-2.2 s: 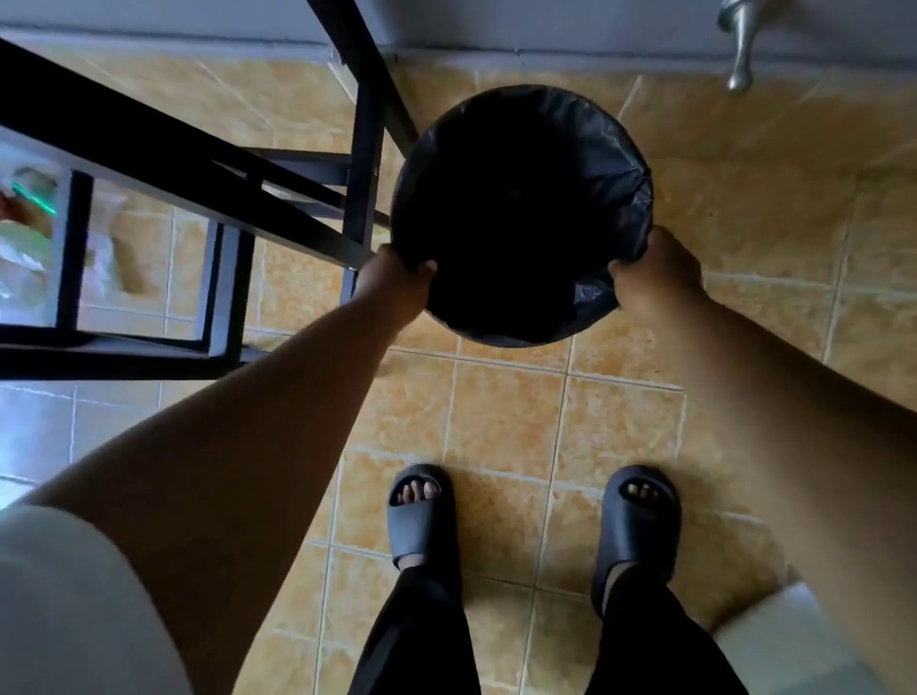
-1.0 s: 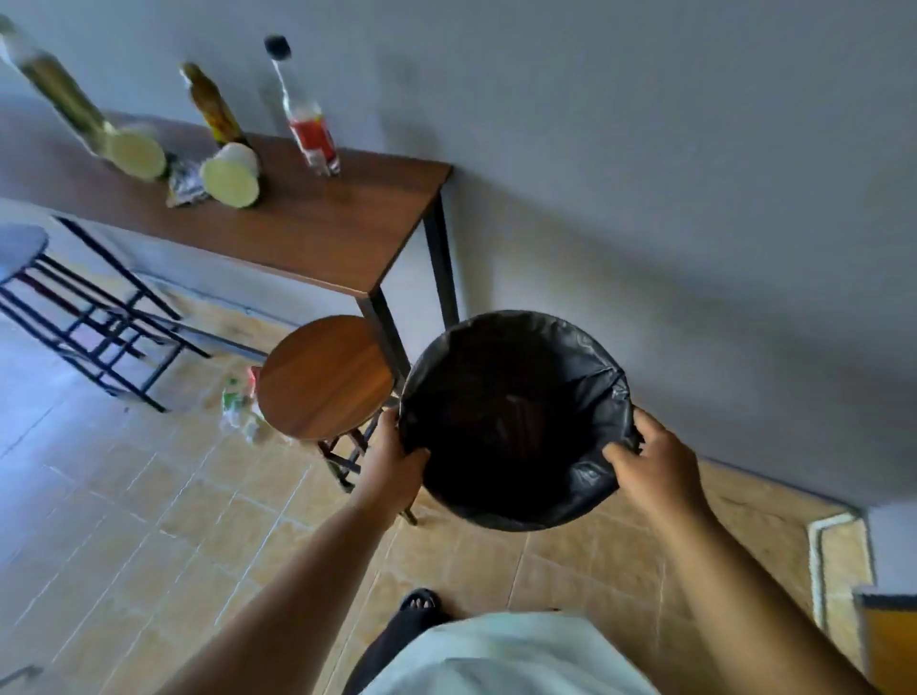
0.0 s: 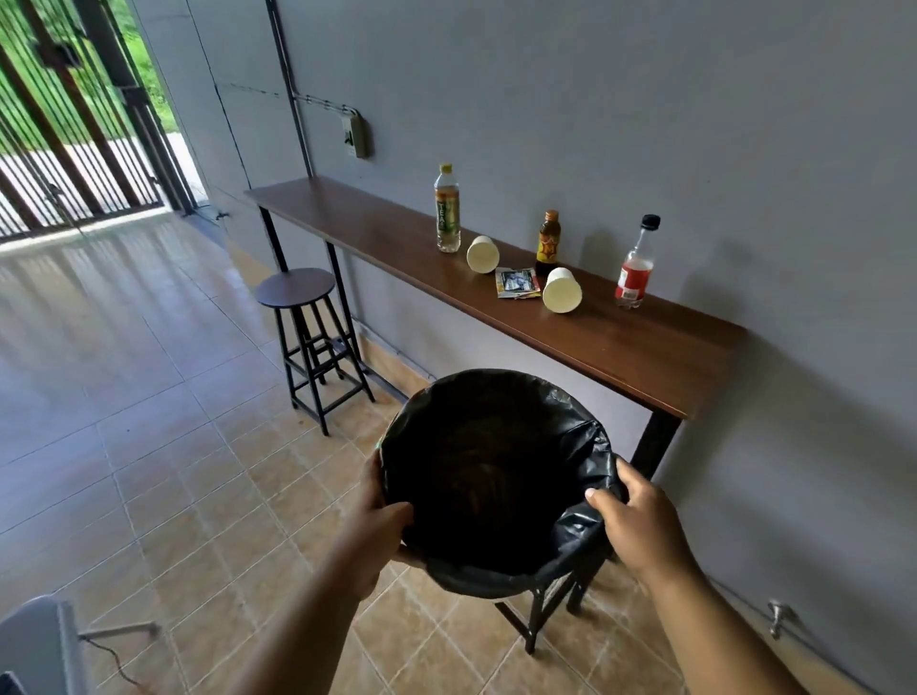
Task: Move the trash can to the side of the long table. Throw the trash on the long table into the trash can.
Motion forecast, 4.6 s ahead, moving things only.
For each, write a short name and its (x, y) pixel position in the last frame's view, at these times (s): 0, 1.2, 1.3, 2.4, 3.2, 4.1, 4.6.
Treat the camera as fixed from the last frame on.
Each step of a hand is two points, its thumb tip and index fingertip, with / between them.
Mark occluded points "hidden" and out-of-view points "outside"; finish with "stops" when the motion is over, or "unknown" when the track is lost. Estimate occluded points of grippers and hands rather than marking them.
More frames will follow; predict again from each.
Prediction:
trash can with black liner: (496, 481) (441, 363) (440, 360) (441, 350) (444, 350) (457, 359) (488, 367)
white paper cup: (562, 291) (552, 275) (551, 274) (420, 375) (423, 376) hidden hidden
printed snack wrapper: (517, 282) (517, 282) (517, 282) (513, 279) (508, 291) (443, 395) (474, 404)
left hand: (423, 520)/(408, 446) (381, 375)/(392, 335) (380, 369)/(392, 331) (384, 360)/(389, 323) (388, 363)/(392, 325) (395, 367)/(406, 330) (421, 369)/(434, 333)
right hand: (591, 490)/(606, 456) (538, 287)/(573, 275) (543, 287)/(572, 275) (511, 288)/(528, 278) (508, 304)/(516, 307) (477, 320)/(488, 323) (629, 234)/(648, 219)

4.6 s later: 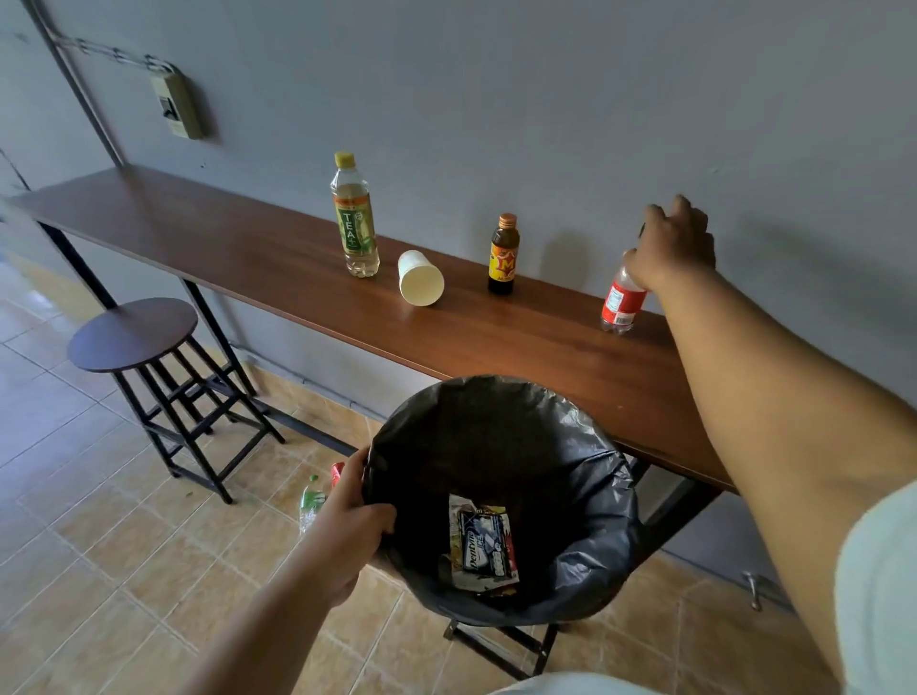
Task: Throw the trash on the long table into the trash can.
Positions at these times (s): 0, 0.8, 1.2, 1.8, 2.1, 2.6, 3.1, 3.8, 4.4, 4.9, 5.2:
trash can with black liner: (502, 499) (403, 464) (384, 445) (379, 433) (373, 430) (302, 455) (306, 412) (305, 402) (297, 394) (297, 397) (256, 401)
white paper cup: (420, 278) (420, 278) (420, 278) (420, 278) (420, 278) (420, 278) (414, 276) (318, 334) (276, 456) (277, 462) (233, 464)
printed snack wrapper: (483, 546) (400, 512) (377, 490) (373, 481) (359, 476) (266, 495) (272, 460) (279, 441) hidden hidden hidden
clear bottle with red label: (626, 294) (426, 459) (405, 473) (399, 461) (386, 462) (319, 482) (321, 440) (326, 428) (317, 419) (316, 424) (273, 428)
small brown bottle with yellow label: (503, 255) (503, 255) (496, 257) (484, 259) (375, 343) (280, 502) (288, 461) (297, 448) (277, 418) (277, 426) (232, 430)
tea bottle with yellow cap: (354, 218) (354, 218) (354, 218) (354, 218) (354, 218) (354, 218) (354, 218) (354, 218) (352, 220) (328, 216) (245, 299)
left hand: (397, 529)/(401, 452) (323, 508)/(315, 434) (294, 497)/(288, 425) (287, 483)/(282, 414) (274, 473)/(273, 406) (205, 488)/(209, 417) (210, 454)/(209, 389) (213, 443)/(207, 385) (199, 444)/(192, 380) (197, 454)/(185, 396) (154, 455)/(144, 397)
right hand: (635, 252)/(654, 228) (400, 406)/(399, 379) (443, 245)/(453, 243) (490, 225)/(501, 217) (376, 295)/(392, 284) (318, 346)/(330, 341) (394, 274)/(429, 250) (314, 337)/(322, 310) (321, 174)/(344, 150) (296, 194)/(314, 144) (192, 251)/(202, 201)

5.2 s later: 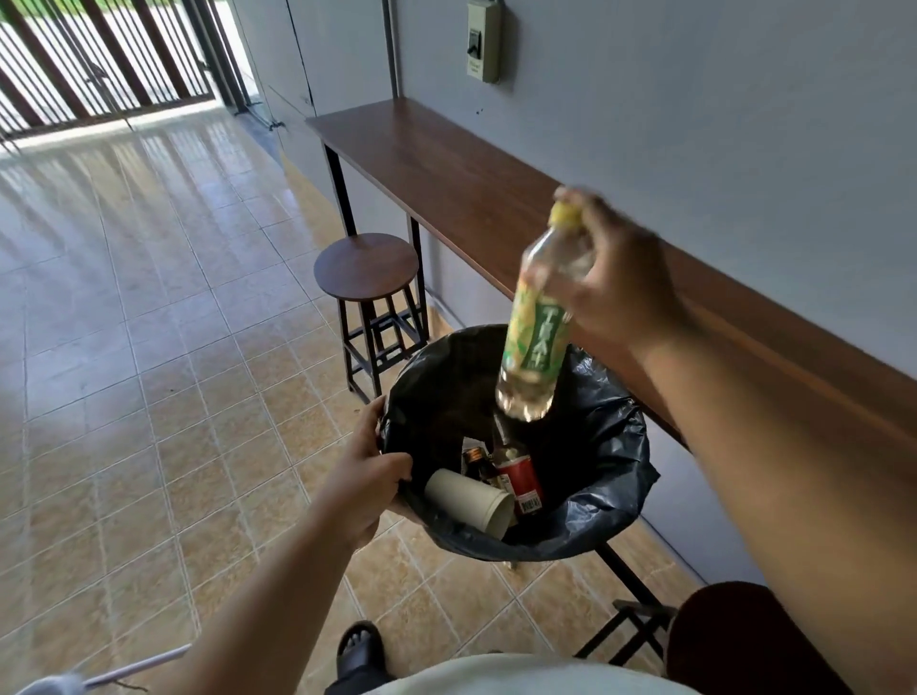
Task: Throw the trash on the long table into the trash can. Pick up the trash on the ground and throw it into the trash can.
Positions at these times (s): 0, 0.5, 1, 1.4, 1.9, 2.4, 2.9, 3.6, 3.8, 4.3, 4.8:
trash can with black liner: (516, 444) (386, 440) (358, 437) (369, 506) (374, 472) (366, 452) stops
white paper cup: (470, 503) (335, 478) (322, 479) (354, 529) (367, 499) (363, 479) (369, 480) (369, 480) (369, 480) (369, 480) hidden
small brown bottle with yellow label: (480, 466) (343, 439) hidden hidden hidden hidden hidden hidden hidden hidden hidden
tea bottle with yellow cap: (542, 318) (390, 437) (361, 443) (374, 504) (378, 477) (370, 459) stops
clear water bottle with green label: hidden hidden hidden (435, 451) (435, 451) (435, 451) (435, 451) (451, 457) (439, 431) (351, 451) (356, 465)
white cup with peeled lid: hidden hidden hidden (484, 499) (484, 499) (484, 499) (484, 499) (478, 482) (463, 458) (388, 439) (396, 450)
left hand: (409, 475)/(410, 398) (300, 454)/(304, 385) (276, 464)/(278, 411) (313, 538)/(314, 495) (339, 500)/(338, 476) (331, 472)/(323, 455) (450, 475)/(449, 464) (454, 477)/(442, 469) (441, 458)/(429, 449) (368, 464)/(347, 467) (442, 460)/(432, 453)
right hand: (531, 263)/(560, 196) (376, 383)/(395, 339) (430, 412)/(452, 386) (427, 482)/(427, 468) (421, 461)/(420, 458) (402, 440)/(405, 436) (467, 476)/(477, 471) (468, 491)/(483, 485) (452, 465)/(464, 455) (382, 449)/(398, 429) (474, 456)/(483, 453)

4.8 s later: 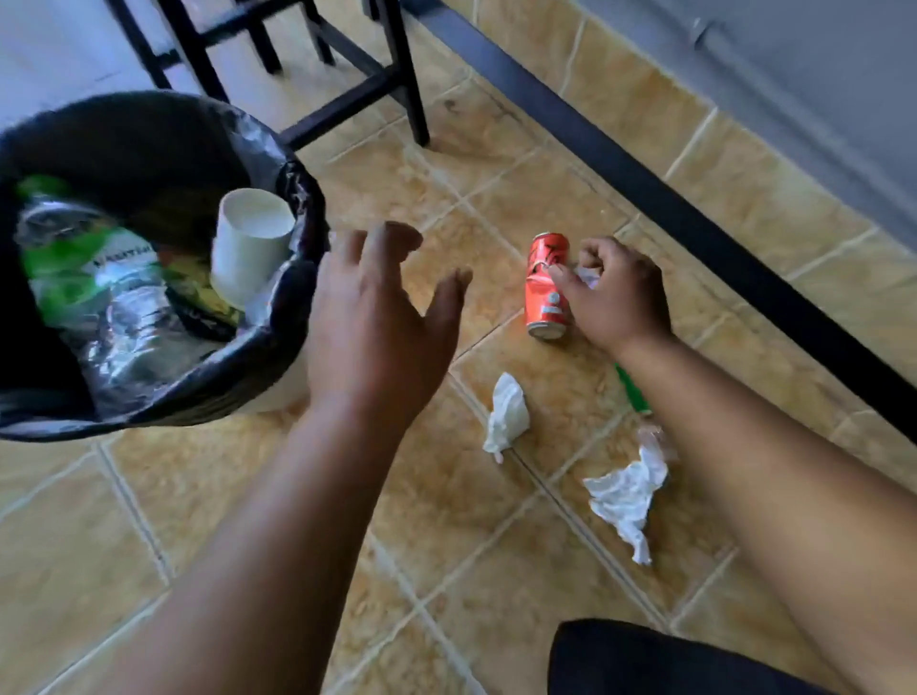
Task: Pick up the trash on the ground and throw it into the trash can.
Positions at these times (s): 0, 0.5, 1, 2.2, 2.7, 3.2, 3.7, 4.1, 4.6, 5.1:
red cola can: (547, 285) (550, 277) (499, 228) (110, 223) (110, 223) (110, 223) (110, 223) (110, 223) hidden hidden
green Sprite can: (632, 388) (637, 348) (575, 289) (188, 205) (188, 205) (188, 205) (188, 205) (188, 205) hidden hidden
clear plastic cup: (655, 437) (655, 437) (655, 437) (655, 437) (494, 327) (452, 176) outside (142, 329) stops
small crumpled white tissue: (506, 416) (506, 416) (506, 416) (506, 416) (504, 402) (403, 250) outside hidden hidden hidden
left hand: (459, 266)/(414, 243) (566, 323)/(520, 317) (518, 291)/(485, 284) (541, 382)/(493, 354) (492, 416)/(484, 413) (413, 281)/(383, 269) (4, 291)/outside outside (571, 346)/(557, 309) (572, 317)/(602, 285)
right hand: (553, 268)/(576, 259) (628, 388)/(662, 345) (569, 331)/(605, 277) (581, 318)/(620, 306) (501, 336)/(523, 348) (475, 210)/(489, 210) (78, 325)/(174, 290) (359, 254)/(373, 223) (637, 485)/(660, 440) (645, 511)/(637, 487)

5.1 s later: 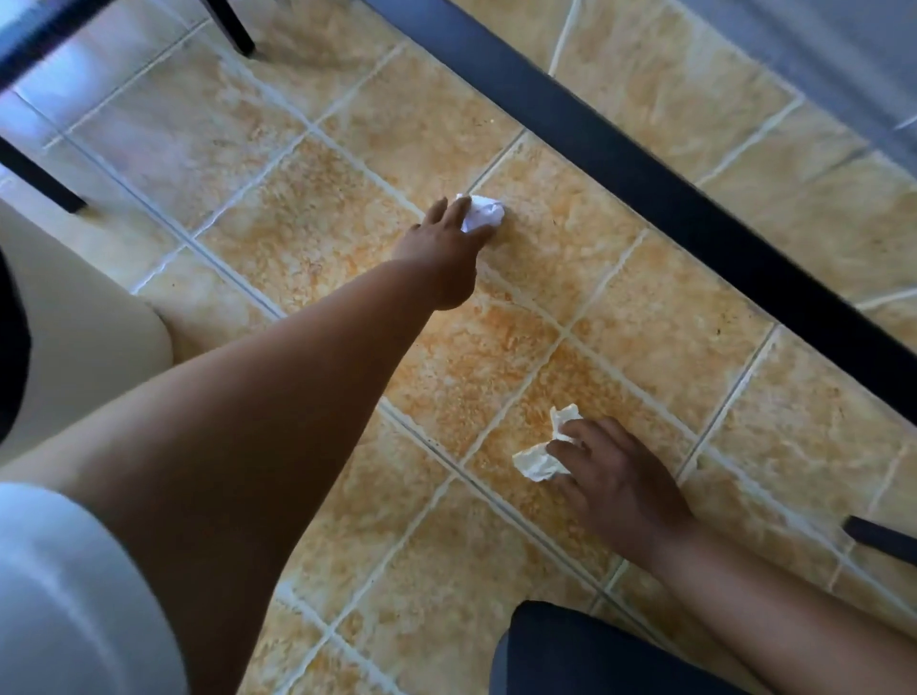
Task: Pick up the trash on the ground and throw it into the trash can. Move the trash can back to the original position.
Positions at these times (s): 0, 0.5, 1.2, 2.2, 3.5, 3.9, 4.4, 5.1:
trash can with black liner: (57, 351) (57, 351) (57, 351) outside hidden hidden hidden hidden
large crumpled white tissue: (549, 449) (532, 397) outside outside hidden hidden hidden hidden
crumpled white paper ball: (481, 214) (443, 285) hidden outside hidden hidden hidden hidden
left hand: (464, 262)/(496, 216) (426, 281)/(425, 259) unknown
right hand: (566, 476)/(556, 449) (546, 412)/(544, 392) outside outside unknown

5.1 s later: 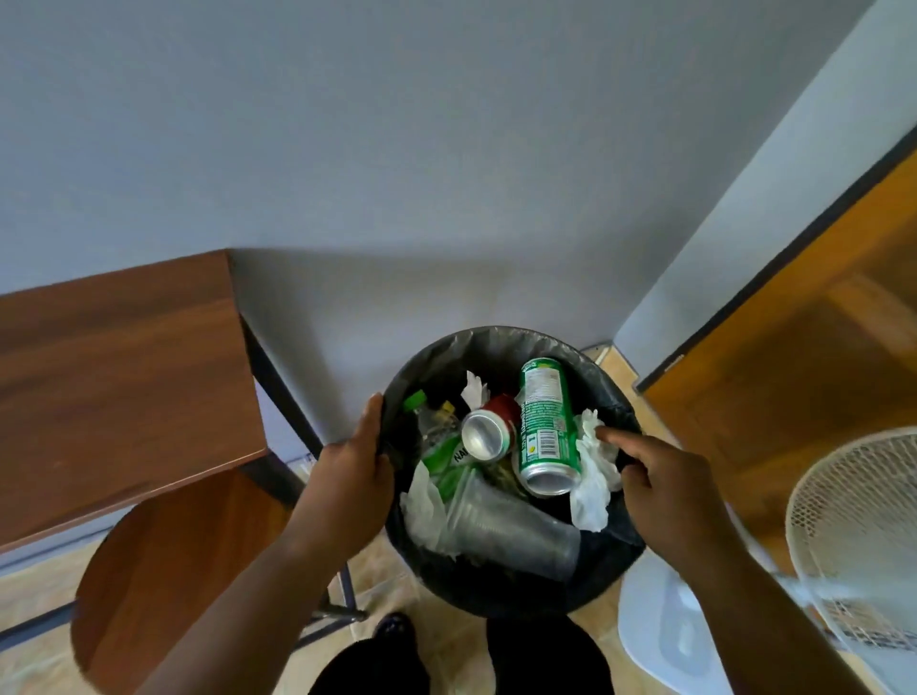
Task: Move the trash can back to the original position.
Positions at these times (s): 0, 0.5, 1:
trash can with black liner: (510, 473) (474, 451) (433, 475)
clear water bottle with green label: (441, 444) (433, 453) (410, 485)
red cola can: (491, 428) (457, 430) (423, 468)
green Sprite can: (546, 426) (486, 413) (441, 456)
clear plastic cup: (512, 527) (493, 484) (446, 502)
small crumpled white tissue: (424, 509) (440, 498) (412, 511)
large crumpled white tissue: (593, 471) (521, 426) (463, 463)
crumpled white paper ball: (474, 390) (438, 408) (412, 456)
left hand: (387, 445)/(384, 385) (398, 488)/(373, 450) (398, 502)/(381, 483)
right hand: (633, 465)/(596, 433) (542, 419)/(517, 405) (473, 455)/(461, 448)

